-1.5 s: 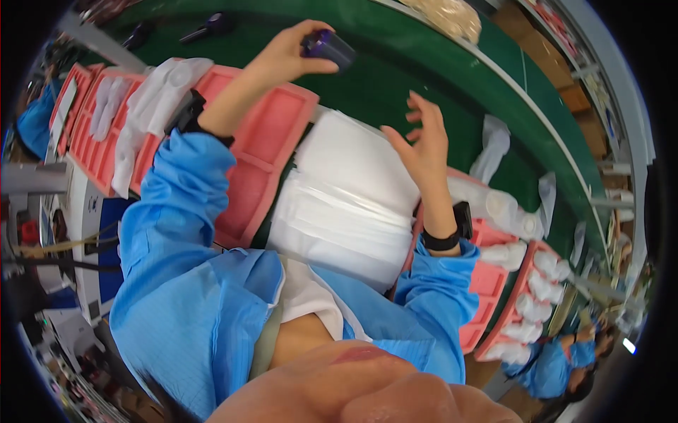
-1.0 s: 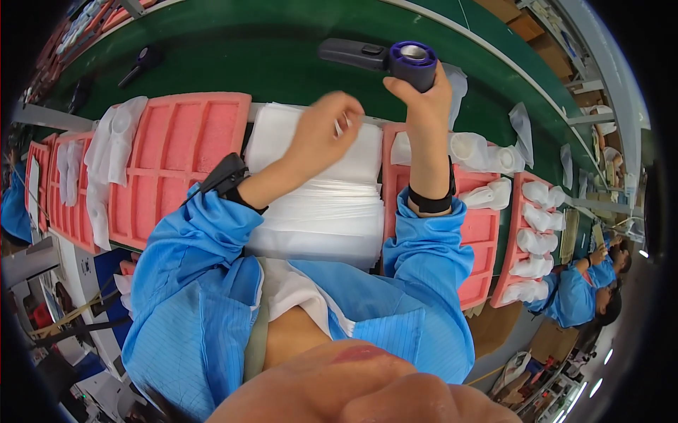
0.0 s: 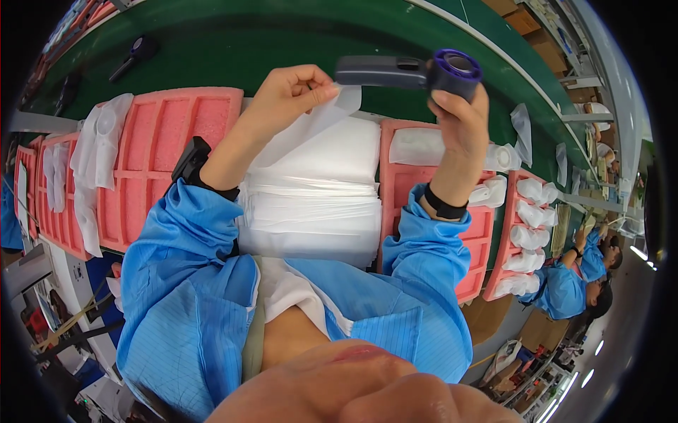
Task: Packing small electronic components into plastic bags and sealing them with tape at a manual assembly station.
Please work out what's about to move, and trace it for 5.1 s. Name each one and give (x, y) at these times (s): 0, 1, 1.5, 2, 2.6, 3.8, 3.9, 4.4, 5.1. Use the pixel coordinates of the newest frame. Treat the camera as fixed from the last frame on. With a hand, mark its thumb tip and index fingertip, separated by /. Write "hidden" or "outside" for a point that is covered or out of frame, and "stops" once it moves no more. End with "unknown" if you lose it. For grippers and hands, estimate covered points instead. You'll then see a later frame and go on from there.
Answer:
dark handheld fan with purple rim: (424, 73) (338, 76) (306, 76) (315, 72) (346, 53) (393, 73) stops
dark handheld fan with purple rim: (136, 55) (136, 55) (136, 55) (136, 55) (136, 55) (337, 76) (337, 76) (395, 73) (311, 96)
translucent plastic bag: (316, 116) (324, 62) (302, 54) (319, 61) (342, 48) (393, 73) stops
translucent plastic bag: hidden hidden hidden hidden hidden hidden hidden (306, 119) (296, 76)
left hand: (337, 92)/(333, 95) (339, 115)/(347, 94) (324, 94)/(333, 56) (326, 91)/(315, 68) (230, 19)/(205, 14) (349, 153)/(342, 138) (349, 151)/(341, 140) (327, 95)/(325, 98) (307, 81)/(306, 64)
right hand: (437, 91)/(434, 61) (341, 99)/(348, 46) (319, 111)/(343, 56) (335, 103)/(343, 75) (356, 90)/(366, 68) (333, 90)/(351, 57) (332, 91)/(350, 57) (422, 97)/(454, 57) (322, 108)/(315, 55)

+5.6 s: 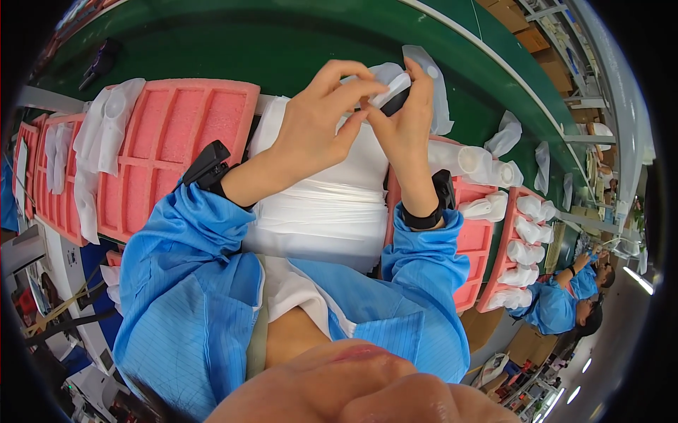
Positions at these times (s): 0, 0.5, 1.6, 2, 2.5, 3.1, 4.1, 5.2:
dark handheld fan with purple rim: (391, 93) (354, 85) (321, 74) (382, 61) (425, 79) stops
dark handheld fan with purple rim: (101, 60) (101, 60) (101, 60) (101, 60) (117, 52) (353, 88) (376, 76) (365, 89)
translucent plastic bag: (386, 80) (343, 68) (304, 71) (384, 60) (425, 79) stops
left hand: (361, 119)/(386, 92) (367, 109)/(366, 48) (335, 59)/(324, 49) (230, 1)/outside (139, 53)/(122, 49) (346, 90)/(336, 44) (361, 160)/(356, 150) (317, 59)/(328, 62)
right hand: (366, 103)/(406, 59) (345, 113)/(380, 66) (362, 107)/(375, 84) (394, 99)/(401, 78) (380, 91)/(384, 72) (336, 93)/(359, 57) (366, 89)/(384, 61) (366, 109)/(365, 62)

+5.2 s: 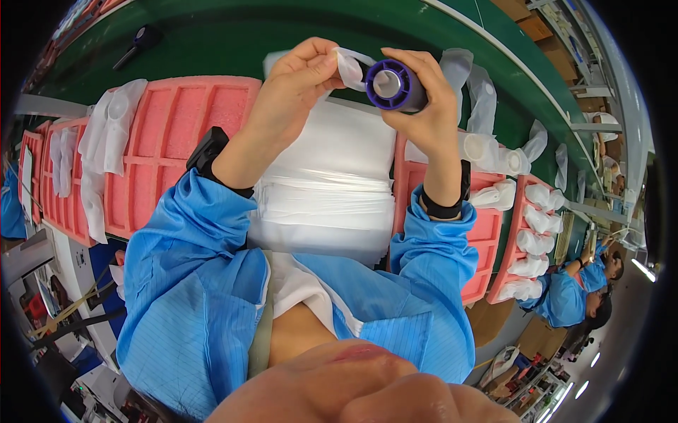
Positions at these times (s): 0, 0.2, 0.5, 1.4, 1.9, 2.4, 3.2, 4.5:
dark handheld fan with purple rim: (390, 85) (366, 88) (373, 73) (310, 53) (324, 55) (437, 64) stops
dark handheld fan with purple rim: (141, 42) (141, 42) (141, 42) (141, 42) (141, 42) (186, 34) (360, 66) (335, 78)
translucent plastic bag: (347, 68) (347, 59) (360, 65) (312, 42) (320, 53) (437, 66) stops
left hand: (336, 51)/(346, 54) (350, 77)/(360, 75) (369, 120)/(383, 97) (351, 79)/(342, 56) (309, 19)/(299, 14) (215, 32)/(195, 19) (363, 152)/(360, 138) (310, 53)/(316, 48)
right hand: (386, 104)/(386, 55) (364, 101)/(365, 51) (370, 87)/(392, 44) (361, 94)/(373, 66) (366, 94)/(370, 72) (379, 77)/(395, 47) (351, 84)/(372, 54) (347, 107)/(342, 49)

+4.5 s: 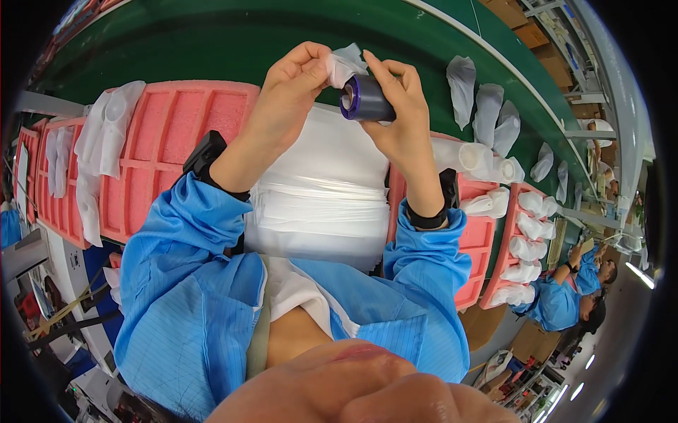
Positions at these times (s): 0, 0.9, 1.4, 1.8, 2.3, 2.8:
dark handheld fan with purple rim: (367, 97) (339, 79) (339, 57) (338, 62) (328, 78) (447, 79)
translucent plastic bag: (344, 66) (340, 67) (354, 58) (346, 60) (326, 75) (448, 81)
left hand: (329, 63)/(334, 57) (349, 94)/(358, 59) (339, 70)/(325, 43) (334, 76)/(318, 65) (302, 44)/(289, 39) (350, 134)/(340, 126)
right hand: (360, 120)/(361, 61) (338, 112)/(370, 62) (354, 100)/(367, 79) (340, 105)/(355, 87) (343, 112)/(352, 103) (369, 97)/(365, 85)

